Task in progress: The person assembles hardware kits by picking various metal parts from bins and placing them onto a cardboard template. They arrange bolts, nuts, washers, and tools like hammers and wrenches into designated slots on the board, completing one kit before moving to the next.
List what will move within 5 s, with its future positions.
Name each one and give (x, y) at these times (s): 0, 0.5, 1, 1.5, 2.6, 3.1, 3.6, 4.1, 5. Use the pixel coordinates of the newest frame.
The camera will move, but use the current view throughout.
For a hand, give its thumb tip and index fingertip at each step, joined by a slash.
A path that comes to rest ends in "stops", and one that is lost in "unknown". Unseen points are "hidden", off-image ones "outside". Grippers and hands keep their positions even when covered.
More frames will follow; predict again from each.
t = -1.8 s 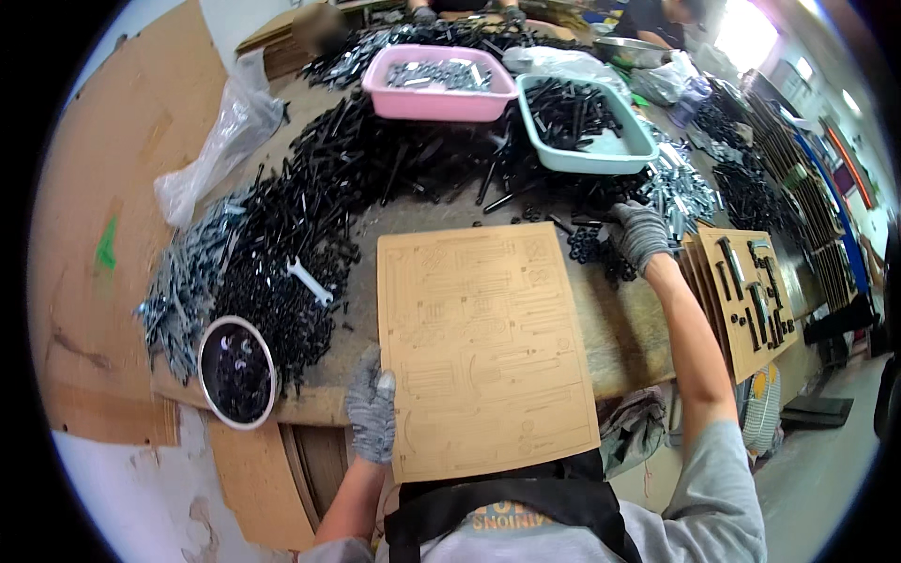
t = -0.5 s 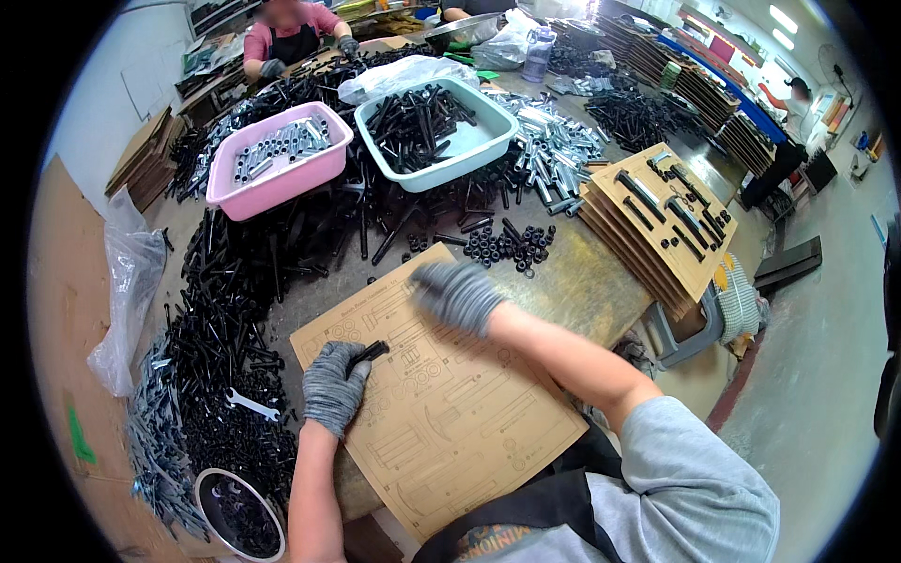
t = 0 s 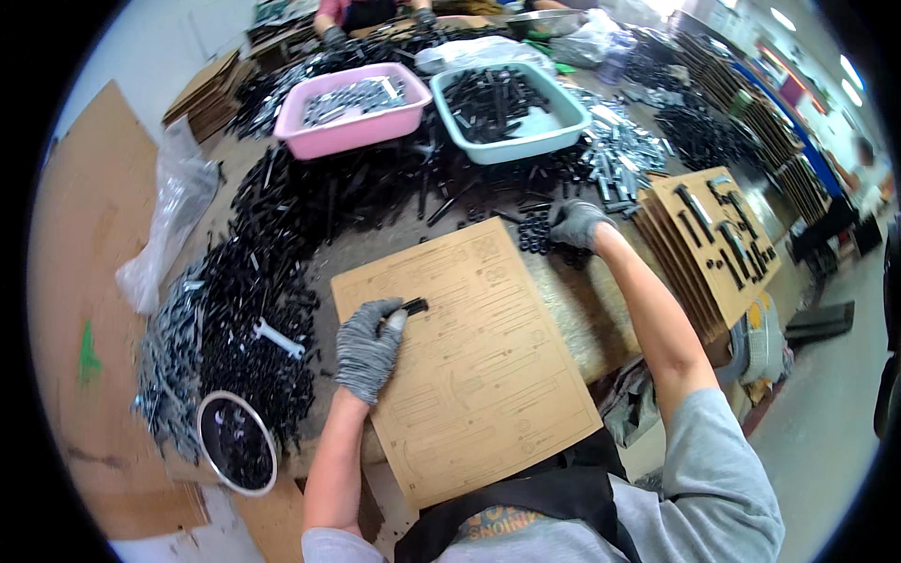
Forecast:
pair of long black bolts: hidden (453, 339) (462, 345) (448, 295) (447, 291) (447, 291) (447, 291) (447, 291) (432, 297)
handful of small black screws: hidden hidden hidden hidden hidden (291, 361) (459, 363) stops
left hand: (400, 316)/(397, 303) (442, 358)/(440, 348) (454, 356)/(443, 348) (407, 322)/(397, 304) (317, 394)/(285, 380) (298, 348)/(293, 345) (449, 350)/(445, 343) (447, 324)/(432, 304) (403, 319)/(397, 300)
right hand: (553, 234)/(559, 230) (471, 310)/(468, 290) (474, 349)/(470, 333) (455, 300)/(452, 283) (502, 292)/(496, 272) (514, 293)/(512, 284) (484, 329)/(479, 320) (470, 320)/(470, 313) (435, 302)/(429, 286)

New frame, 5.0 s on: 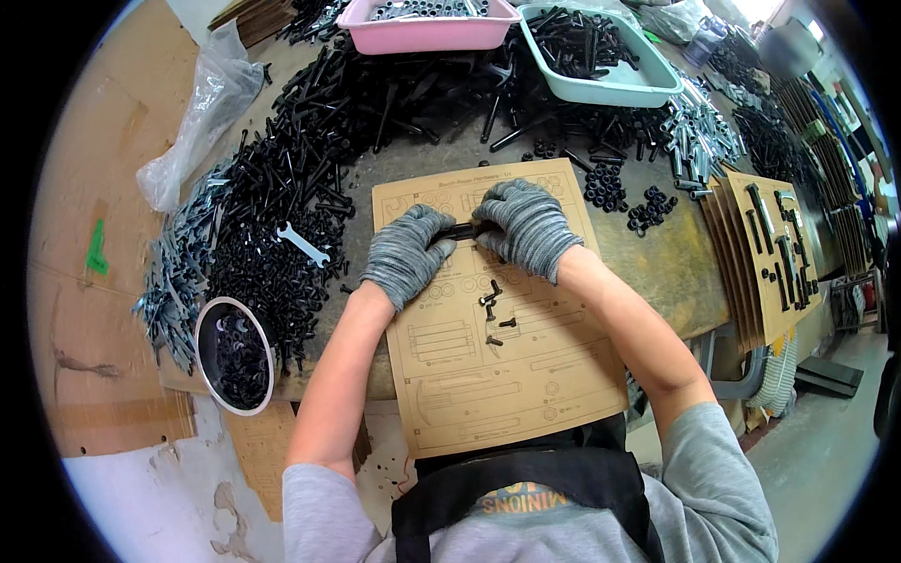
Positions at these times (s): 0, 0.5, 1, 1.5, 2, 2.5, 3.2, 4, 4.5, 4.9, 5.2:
handful of small black screws: (493, 307) (493, 307) (499, 284) (497, 258) (496, 253) (494, 302) (441, 267) (431, 272) (436, 267) stops
left hand: (446, 244)/(443, 222) (453, 277)/(447, 263) (467, 283)/(459, 276) (493, 270)/(480, 250) (494, 266)/(487, 242) (478, 309)/(468, 293) (440, 279)/(429, 266) (418, 272)/(410, 261) (443, 282)/(436, 251) (448, 275)/(442, 253) (446, 274)/(439, 254)
right hand: (485, 233)/(482, 214) (521, 262)/(520, 250) (517, 265)/(518, 255) (512, 242)/(505, 232) (510, 249)/(508, 240) (517, 311)/(522, 300) (462, 258)/(452, 252) (437, 252)/(445, 240) (462, 261)/(460, 252) stops

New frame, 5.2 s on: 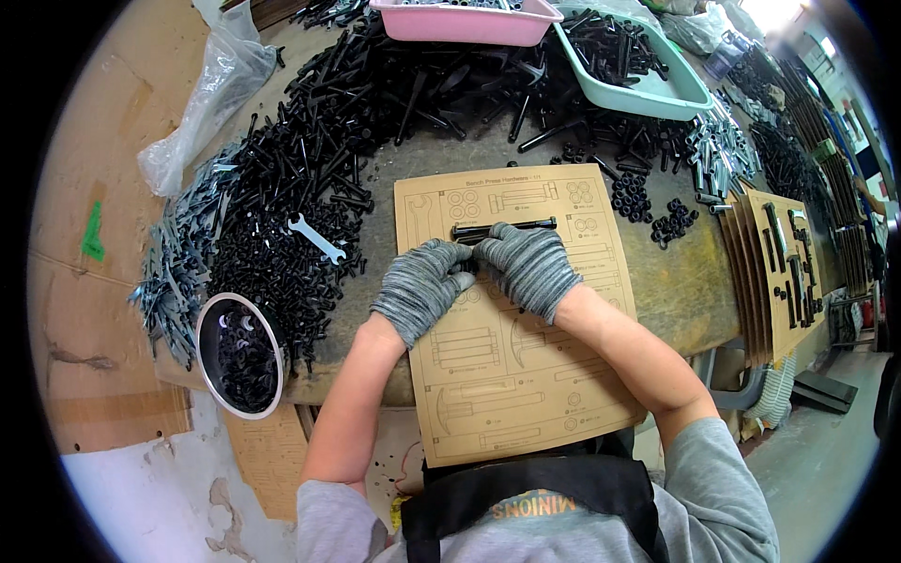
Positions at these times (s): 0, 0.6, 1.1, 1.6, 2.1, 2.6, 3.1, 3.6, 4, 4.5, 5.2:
flat silver wrench: (317, 239) (317, 239) (317, 239) (319, 230) (333, 234) (368, 173) (452, 235) (465, 276) (433, 234) (441, 238) (446, 240)
flat silver wrench: hidden hidden hidden (220, 221) (263, 211) (334, 198) (415, 235) (464, 276) (434, 233) (442, 238) (446, 240)
left hand: (470, 277)/(464, 256) (469, 282)/(466, 253) (438, 365)/(436, 347) (214, 231)/(211, 231) (228, 201)/(227, 197) (315, 244)/(303, 231) (411, 253)/(434, 235) (452, 300)/(462, 281) (439, 283)/(418, 265) (445, 275)/(425, 278) (220, 194)/(219, 168)
right hand: (490, 263)/(487, 254) (494, 266)/(487, 254) (484, 323)/(488, 315) (336, 251)/(341, 233) (354, 248)/(347, 237) (325, 216)/(330, 210) (451, 292)/(452, 272) (464, 251)/(460, 238) (430, 194)/(430, 194) (430, 202)/(432, 187) (620, 247)/(616, 241)

